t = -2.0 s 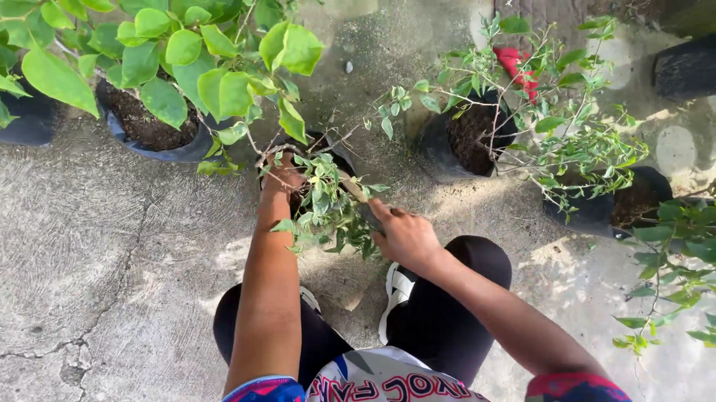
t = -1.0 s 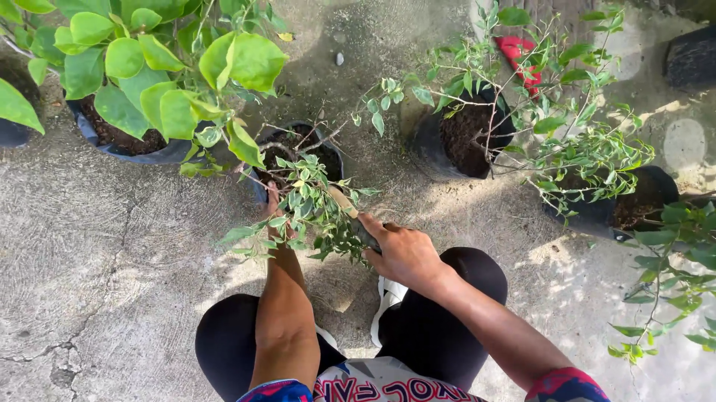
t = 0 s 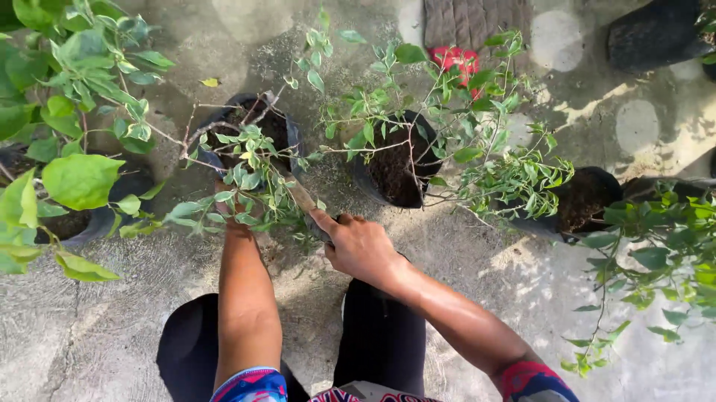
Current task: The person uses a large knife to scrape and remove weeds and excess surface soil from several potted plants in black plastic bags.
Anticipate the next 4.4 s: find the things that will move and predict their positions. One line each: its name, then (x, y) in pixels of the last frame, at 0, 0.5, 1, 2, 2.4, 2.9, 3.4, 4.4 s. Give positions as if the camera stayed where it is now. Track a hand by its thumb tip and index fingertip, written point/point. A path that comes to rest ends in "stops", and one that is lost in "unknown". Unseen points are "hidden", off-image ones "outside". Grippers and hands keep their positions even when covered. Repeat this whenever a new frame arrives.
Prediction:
large knife with dark handle: (310, 211) (331, 216) (268, 224) (228, 200) (229, 210) (252, 232) (211, 280) (148, 193)
variegated plant in black plastic bag: (249, 142) (266, 149) (261, 144) (215, 130) (217, 133) (205, 130) stops
left hand: (253, 181)/(241, 177) (248, 181)/(236, 178) (242, 155)/(231, 145) (227, 141)/(227, 129) (221, 150)/(225, 130) (222, 153)/(229, 138) (224, 149)/(234, 145) (186, 124)/(184, 119)
right hand: (332, 246)/(316, 202) (336, 239)/(334, 195) (253, 236)/(275, 205) (222, 226)/(241, 192) (215, 219)/(237, 200) (251, 230)/(255, 224) (198, 339)/(240, 282) (139, 235)/(154, 220)

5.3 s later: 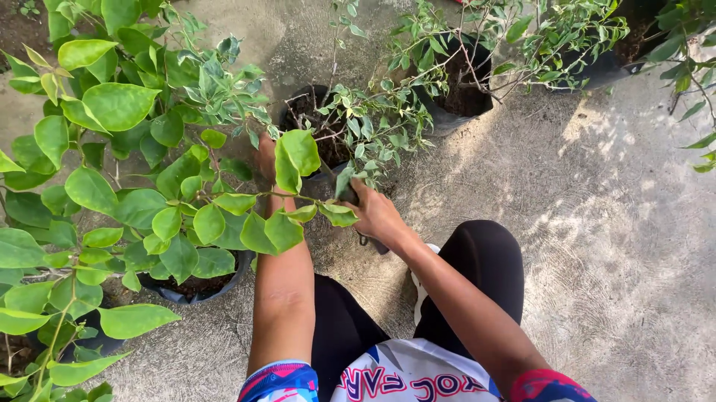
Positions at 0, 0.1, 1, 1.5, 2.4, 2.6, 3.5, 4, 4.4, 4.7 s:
large knife with dark handle: (348, 194) (339, 197) (351, 217) (365, 209) (358, 200) (362, 193) (327, 209) (336, 203) (350, 218) (377, 230)
left hand: (284, 135)/(277, 139) (286, 135)/(278, 139) (308, 137)/(300, 141) (317, 140)/(310, 141) (294, 148)/(288, 151) (294, 149)/(287, 154) (291, 151)/(284, 159) (291, 149)/(282, 158) (314, 155)/(294, 144) (327, 160)/(302, 143)
right hand: (341, 208)/(351, 194) (351, 231)/(360, 216) (362, 233)/(370, 228) (371, 230)/(368, 218) (364, 220)/(368, 215) (361, 220)/(367, 201) (328, 229)/(338, 218) (327, 203)/(330, 190) (351, 216)/(340, 224) (378, 234)/(369, 239)

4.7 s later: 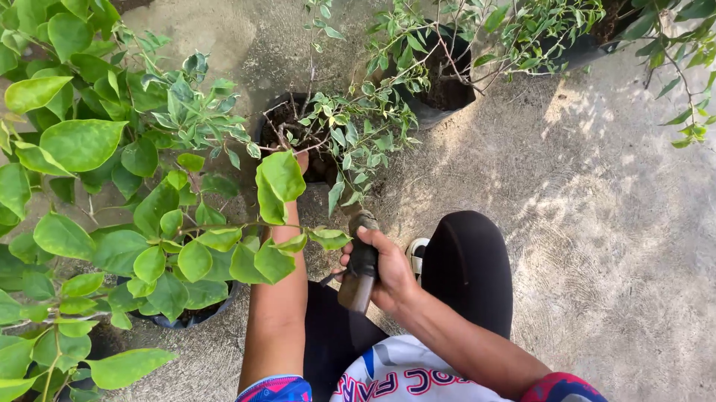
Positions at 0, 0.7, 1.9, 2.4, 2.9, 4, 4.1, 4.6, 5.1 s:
large knife with dark handle: (362, 229) (338, 243) (352, 229) (345, 221) (338, 233) (341, 234) (336, 242) (325, 235) (336, 243)
left hand: (309, 162)/(281, 147) (300, 172)/(275, 146) (298, 147)/(297, 130) (301, 160)/(288, 144) (283, 169)/(278, 164) (257, 176)/(254, 171) (258, 179)/(256, 174) (267, 185)/(265, 178) (284, 175)/(281, 165)
right hand: (363, 233)/(355, 239) (332, 245)/(330, 250) (342, 228)/(346, 200) (336, 236)/(342, 209) (332, 247)/(332, 226) (339, 253)/(341, 224) (339, 270)/(339, 228) (315, 230)/(317, 227) (323, 225)/(322, 213)

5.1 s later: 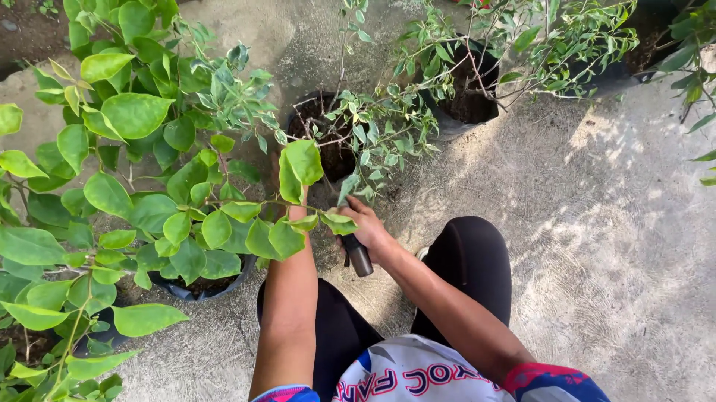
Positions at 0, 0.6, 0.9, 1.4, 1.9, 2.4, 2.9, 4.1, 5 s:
large knife with dark handle: (348, 229) (357, 207) (357, 213) (351, 211) (341, 238) (339, 235) (324, 199) (345, 216) (356, 219)
left hand: (304, 161)/(302, 152) (333, 176)/(332, 165) (324, 165)/(324, 154) (336, 159)/(336, 156) (323, 163)/(316, 158) (288, 154)/(282, 148) (283, 155)/(281, 143) (312, 154)/(305, 137) (314, 150)/(304, 134)
right hand: (338, 209)/(338, 198) (359, 200)/(357, 201) (345, 215)/(352, 204) (337, 222)/(348, 202) (341, 281)/(349, 230) (352, 274)/(350, 227) (324, 222)/(330, 203) (347, 246)/(357, 207) (352, 249)/(367, 210)

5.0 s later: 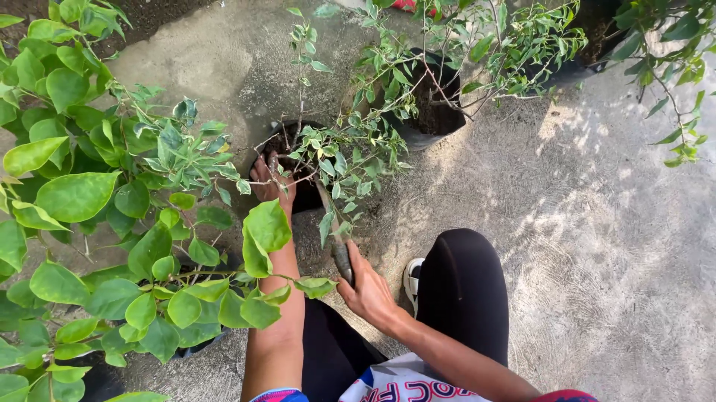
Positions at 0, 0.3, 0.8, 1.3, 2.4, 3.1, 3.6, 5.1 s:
large knife with dark handle: (338, 242) (336, 236) (338, 237) (339, 236) (351, 232) (341, 243) (340, 229) (368, 235)
left hand: (287, 173)/(274, 158) (290, 182)/(276, 176) (282, 183)/(266, 169) (273, 181)/(272, 165) (268, 189)/(263, 183) (275, 185)/(267, 179) (285, 182)/(278, 176) (326, 183)/(325, 181)
right hand: (338, 274)/(348, 231) (334, 267)/(344, 230) (336, 262)/(349, 224) (342, 267)/(349, 227) (348, 234)/(349, 239) (335, 251)/(335, 242) (332, 225)/(329, 225) (375, 252)/(386, 236)

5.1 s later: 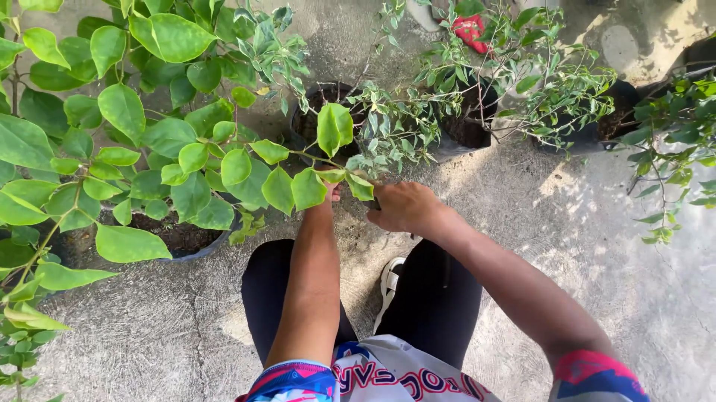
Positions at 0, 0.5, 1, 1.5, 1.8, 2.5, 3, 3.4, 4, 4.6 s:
large knife with dark handle: (371, 198) (380, 176) (369, 190) (339, 212) (333, 214) (345, 210) (373, 209) (379, 209) (244, 286) (195, 273)
left hand: (333, 160)/(331, 159) (337, 159)/(336, 159) (320, 153)/(316, 154) (293, 147)/(285, 145) (287, 150)/(279, 147) (281, 139)/(270, 140) (281, 135)/(282, 134) (257, 163)/(254, 155) (183, 224)/(186, 222) (183, 197)/(174, 198)
right hand: (373, 213)/(385, 205) (378, 198)/(381, 179) (353, 194)/(355, 187) (332, 196)/(328, 196) (326, 205)/(325, 201) (350, 248)/(355, 205) (370, 225)/(372, 191) (399, 217)/(375, 195) (258, 305)/(252, 263) (211, 307)/(211, 259)

